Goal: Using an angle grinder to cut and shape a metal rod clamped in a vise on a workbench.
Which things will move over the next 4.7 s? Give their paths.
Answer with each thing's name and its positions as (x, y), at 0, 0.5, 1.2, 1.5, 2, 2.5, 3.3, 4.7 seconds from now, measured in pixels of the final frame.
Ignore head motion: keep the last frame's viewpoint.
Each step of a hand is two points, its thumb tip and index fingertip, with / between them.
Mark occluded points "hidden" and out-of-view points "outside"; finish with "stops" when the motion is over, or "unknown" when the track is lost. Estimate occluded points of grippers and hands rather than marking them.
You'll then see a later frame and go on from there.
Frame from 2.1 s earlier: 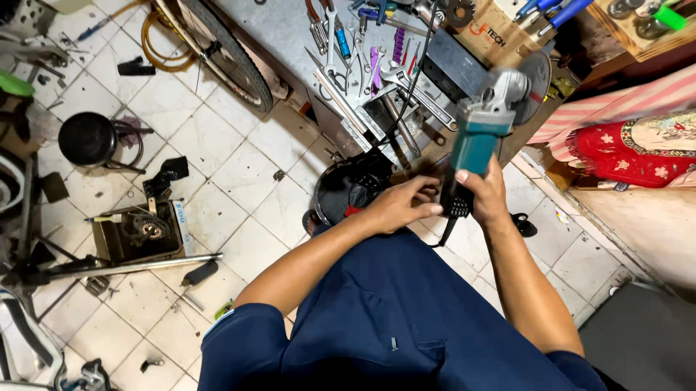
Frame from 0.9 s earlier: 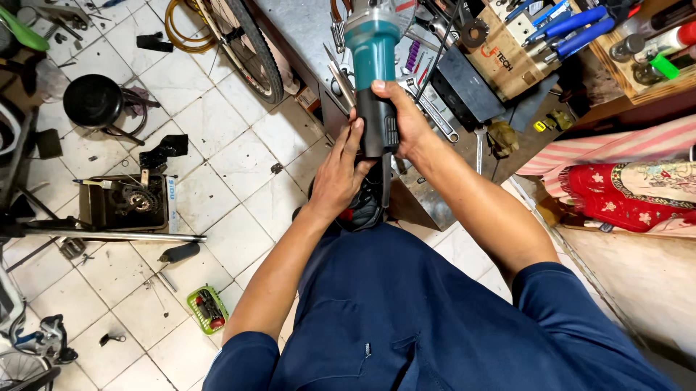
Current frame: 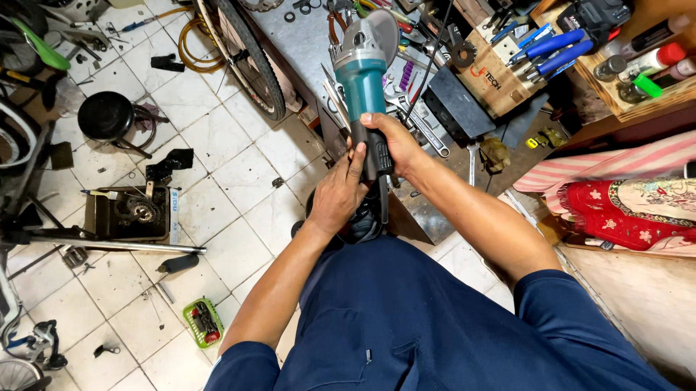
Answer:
teal angle grinder: (363, 85) (363, 121) (330, 116) (329, 116) stops
left hand: (362, 174)/(365, 145) (357, 149)/(352, 147) (352, 128)/(339, 131) (346, 126)/(335, 129) (350, 120)/(335, 123) (344, 120)/(334, 125) stops
right hand: (357, 116)/(355, 129) (355, 156)/(365, 143) (332, 144)/(343, 137) (331, 142)/(342, 129) stops

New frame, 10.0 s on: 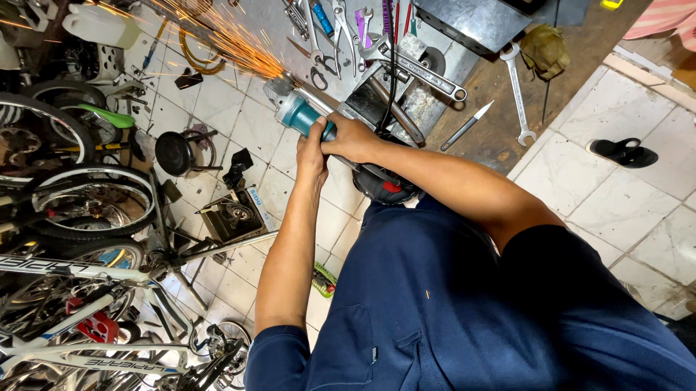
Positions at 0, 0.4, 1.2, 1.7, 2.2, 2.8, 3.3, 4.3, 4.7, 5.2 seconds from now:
teal angle grinder: (299, 115) (300, 114) (299, 115) (300, 115) (299, 115) (301, 115) (300, 114) (300, 115) (293, 123) (348, 154)
left hand: (322, 113)/(321, 121) (322, 116)/(320, 126) (322, 115)/(320, 124) (323, 113)/(322, 122) (324, 113)/(322, 123) (324, 113)/(323, 121) (325, 113)/(323, 122) (325, 111)/(324, 121) (320, 126)/(306, 120) (369, 178)/(355, 150)
right hand: (313, 147)/(325, 124) (311, 147)/(325, 125) (313, 148)/(325, 125) (314, 148)/(324, 124) (313, 149)/(326, 126) (315, 149)/(326, 124) (314, 147)/(325, 123) (315, 149)/(325, 124) (313, 160)/(315, 122) (356, 189)/(355, 143)

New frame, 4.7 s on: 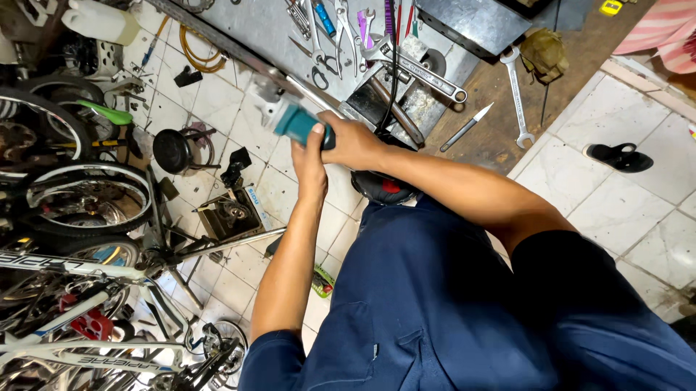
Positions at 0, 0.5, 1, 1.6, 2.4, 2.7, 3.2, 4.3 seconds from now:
teal angle grinder: (293, 122) (348, 152) (356, 144) (353, 184) (500, 158) (508, 164) (506, 170) (509, 160)
left hand: (319, 125)/(306, 119) (368, 177)/(354, 149) (353, 254)/(333, 224) (336, 263)/(333, 248) (343, 222)/(339, 202) (330, 237)/(323, 234) (314, 187)/(310, 181) (321, 199)/(317, 195)
right hand: (312, 158)/(315, 121) (355, 187)/(355, 141) (366, 178)/(383, 148) (352, 207)/(367, 187) (478, 186)/(511, 172) (484, 188)/(521, 177) (475, 192)/(514, 186) (477, 183)/(517, 178)

